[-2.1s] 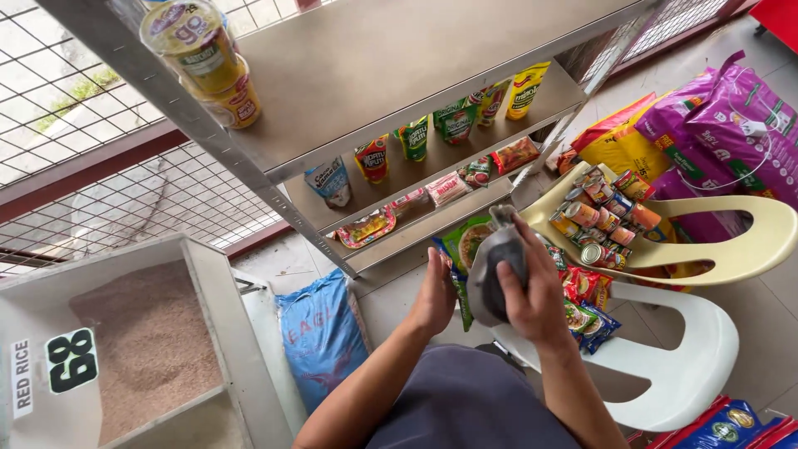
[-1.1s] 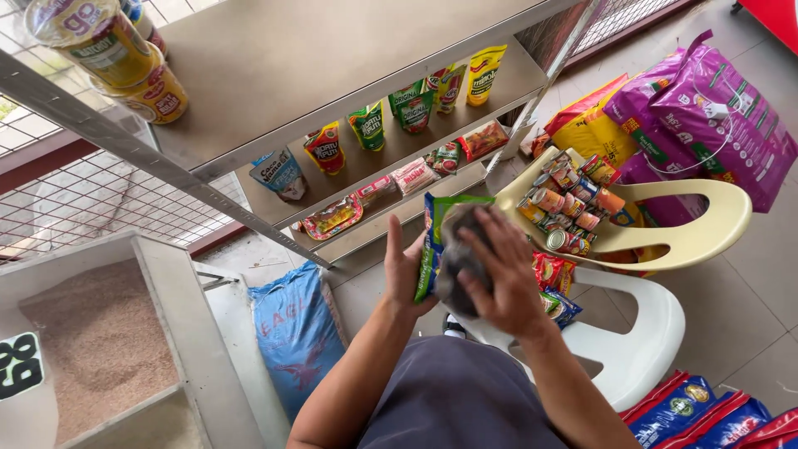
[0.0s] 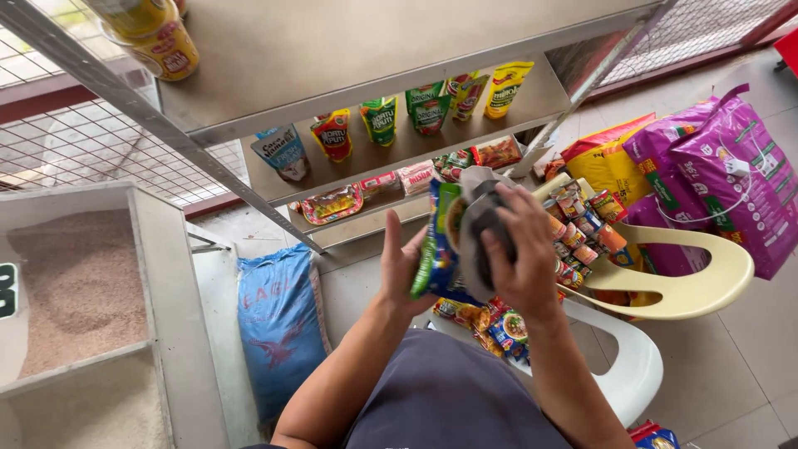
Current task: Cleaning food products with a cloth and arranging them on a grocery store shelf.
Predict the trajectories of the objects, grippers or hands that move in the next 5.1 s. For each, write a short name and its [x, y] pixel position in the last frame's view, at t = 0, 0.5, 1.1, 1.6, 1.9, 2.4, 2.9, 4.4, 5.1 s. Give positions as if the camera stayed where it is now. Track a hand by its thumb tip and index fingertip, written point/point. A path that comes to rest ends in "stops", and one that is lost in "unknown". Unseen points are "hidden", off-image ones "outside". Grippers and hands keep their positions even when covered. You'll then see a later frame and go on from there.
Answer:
green and blue instant noodle packet: [443, 242] [358, 174] [328, 222] [366, 216] [436, 214] [490, 224] [415, 304] [443, 222] hidden
grey cleaning cloth: [484, 234] [328, 235] [330, 238] [368, 253] [367, 256] [425, 259] [442, 261] [473, 237] [401, 212]
left hand: [387, 212]/[459, 210] [287, 199]/[361, 191] [280, 200]/[354, 202] [316, 191]/[389, 207] [349, 203]/[421, 216] [381, 220]/[453, 224] [382, 245]/[444, 228] [392, 196]/[468, 196] [367, 177]/[433, 188]
right hand: [485, 233]/[490, 208] [330, 277]/[332, 225] [329, 245]/[343, 203] [360, 276]/[373, 235] [366, 284]/[377, 241] [427, 282]/[433, 239] [446, 276]/[442, 234] [477, 252]/[482, 212] [397, 231]/[425, 183]

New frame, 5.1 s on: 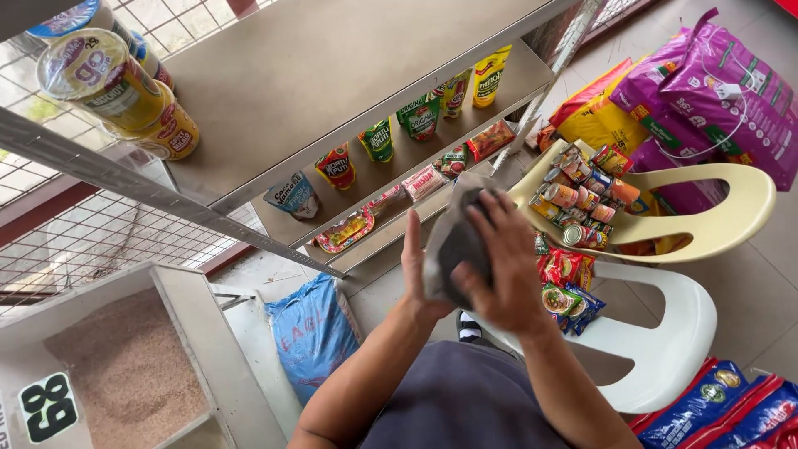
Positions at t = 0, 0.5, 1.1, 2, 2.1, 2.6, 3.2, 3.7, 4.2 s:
green and blue instant noodle packet: hidden hidden [441, 283] [556, 199] [518, 271] [544, 244] [558, 244] [491, 243] [502, 218]
grey cleaning cloth: [458, 243] [446, 255] [474, 257] [540, 270] [569, 254] [599, 263] [608, 237] [528, 251] [478, 280]
left hand: [403, 213]/[469, 207] [404, 218]/[467, 217] [411, 220]/[481, 222] [475, 206]/[549, 215] [491, 210]/[562, 218] [501, 214]/[574, 215] [503, 212]/[573, 208] [453, 208]/[522, 205] [428, 204]/[498, 220]
right hand: [459, 263]/[473, 210] [451, 270]/[464, 225] [482, 253]/[490, 214] [552, 282]/[540, 249] [580, 248]/[574, 214] [611, 257]/[605, 226] [620, 220]/[613, 199] [519, 269]/[530, 221] [469, 317]/[470, 277]

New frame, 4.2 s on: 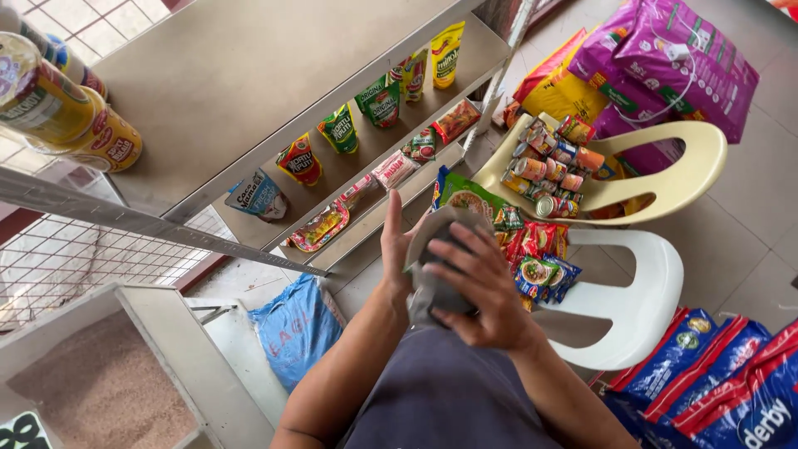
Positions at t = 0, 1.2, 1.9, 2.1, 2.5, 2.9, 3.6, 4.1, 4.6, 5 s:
green and blue instant noodle packet: [464, 200] [471, 169] [524, 205] [550, 179] [535, 221] [510, 240] [533, 204] [461, 264] [425, 278] [430, 260]
grey cleaning cloth: [441, 264] [460, 229] [572, 203] [572, 235] [588, 230] [559, 228] [496, 272] [491, 284] [454, 287] [469, 256]
left hand: [388, 192]/[459, 201] [388, 193]/[459, 175] [438, 193]/[532, 163] [467, 188]/[569, 172] [484, 206]/[569, 190] [448, 227]/[531, 202] [437, 221]/[512, 219] [413, 232]/[504, 235] [386, 242]/[463, 233] [365, 241]/[454, 222]
right hand: [436, 303]/[432, 262] [456, 260]/[453, 218] [568, 209]/[570, 165] [569, 275]/[565, 230] [585, 251]/[584, 203] [555, 234]/[555, 189] [491, 312]/[488, 260] [491, 292]/[498, 247] [452, 299]/[453, 250] [464, 266]/[464, 221]

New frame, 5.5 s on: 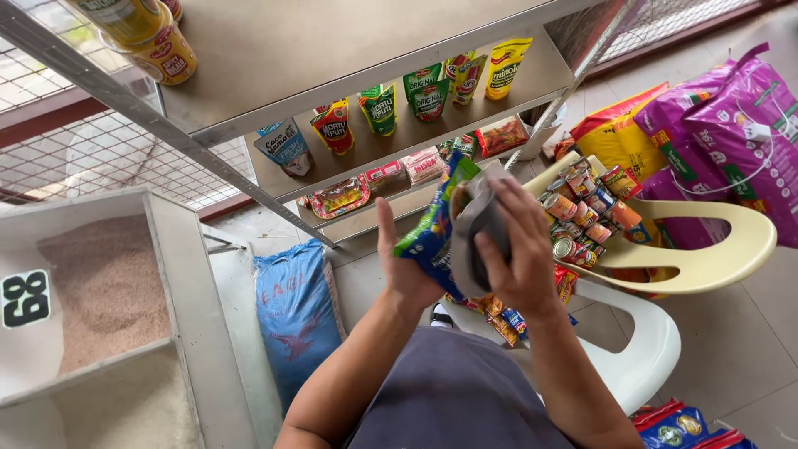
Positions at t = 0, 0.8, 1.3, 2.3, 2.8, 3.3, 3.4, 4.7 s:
green and blue instant noodle packet: [436, 228] [506, 183] [505, 172] [499, 181] [494, 180] [467, 202] [469, 214] [528, 242]
grey cleaning cloth: [479, 233] [479, 252] [481, 240] [483, 255] [486, 256] [497, 238] [509, 234] [483, 219]
left hand: [372, 203]/[466, 192] [410, 192]/[492, 171] [410, 191]/[490, 171] [405, 204]/[486, 176] [405, 204]/[483, 181] [397, 202]/[491, 185] [396, 201]/[491, 181] [528, 262]/[528, 202]
right hand: [473, 241]/[481, 198] [467, 295]/[462, 248] [474, 280]/[467, 231] [477, 298]/[464, 250] [482, 295]/[469, 244] [493, 268]/[488, 220] [507, 241]/[507, 197] [547, 225]/[519, 205]

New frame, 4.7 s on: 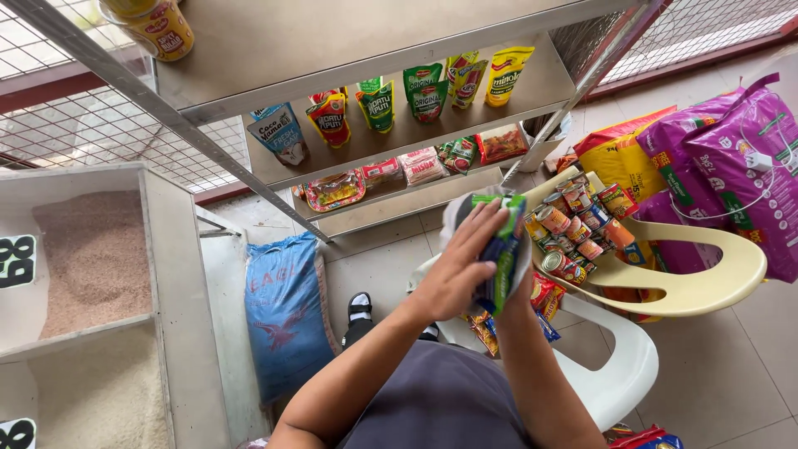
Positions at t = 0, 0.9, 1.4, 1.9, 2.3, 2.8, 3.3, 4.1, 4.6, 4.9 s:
green and blue instant noodle packet: [499, 247] [461, 242] [457, 217] [466, 199] [438, 240] [394, 255] [353, 287] [322, 180] [312, 153] [297, 180]
grey cleaning cloth: [461, 222] [523, 250] [451, 279] [442, 274] [458, 259] [416, 263] [367, 271] [281, 250] [273, 218] [275, 200]
left hand: [489, 265]/[496, 206] [449, 250]/[446, 212] [417, 215]/[471, 215] [402, 216]/[468, 222] [390, 224]/[463, 222] [337, 245]/[416, 225] [311, 245]/[385, 228] [246, 204]/[325, 197] [227, 176]/[313, 172] [242, 169]/[323, 164]
right hand: [523, 232]/[498, 210] [526, 253]/[511, 231] [451, 291]/[459, 246] [434, 296]/[437, 249] [462, 261]/[470, 217] [418, 267]/[419, 224] [368, 270]/[368, 227] [273, 282]/[264, 237] [267, 248]/[255, 205] [270, 214]/[268, 170]

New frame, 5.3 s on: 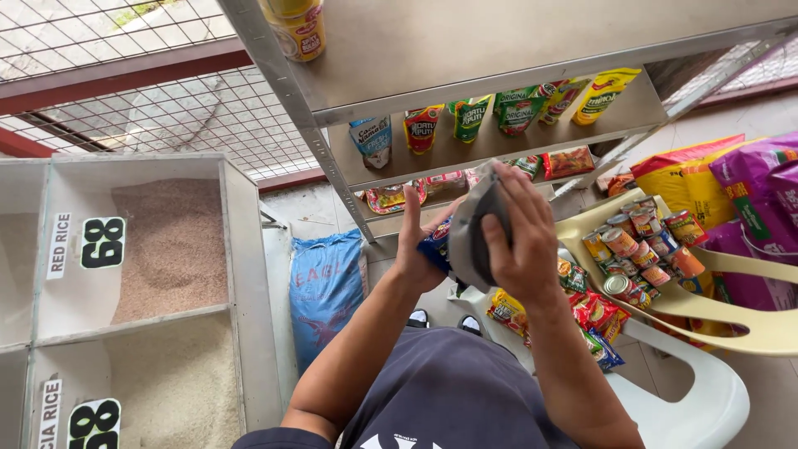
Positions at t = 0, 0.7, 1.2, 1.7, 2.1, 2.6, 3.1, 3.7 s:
green and blue instant noodle packet: [438, 243] [540, 217] [577, 224] [519, 263] [574, 231] [619, 234] [593, 236] [555, 228]
grey cleaning cloth: [479, 227] [484, 267] [532, 275] [582, 274] [596, 271] [634, 286] [623, 248] [620, 233]
left hand: [400, 190]/[480, 192] [446, 197]/[524, 225] [480, 214]/[558, 245] [503, 206]/[585, 228] [543, 203]/[596, 209] [643, 258]/[587, 178] [598, 266]/[578, 216] [549, 247]/[539, 220]
right hand: [483, 222]/[486, 184] [458, 294]/[467, 247] [501, 302]/[520, 262] [572, 276]/[589, 241] [617, 264]/[609, 237] [673, 261]/[632, 236] [625, 226]/[616, 219] [648, 222]/[624, 208]

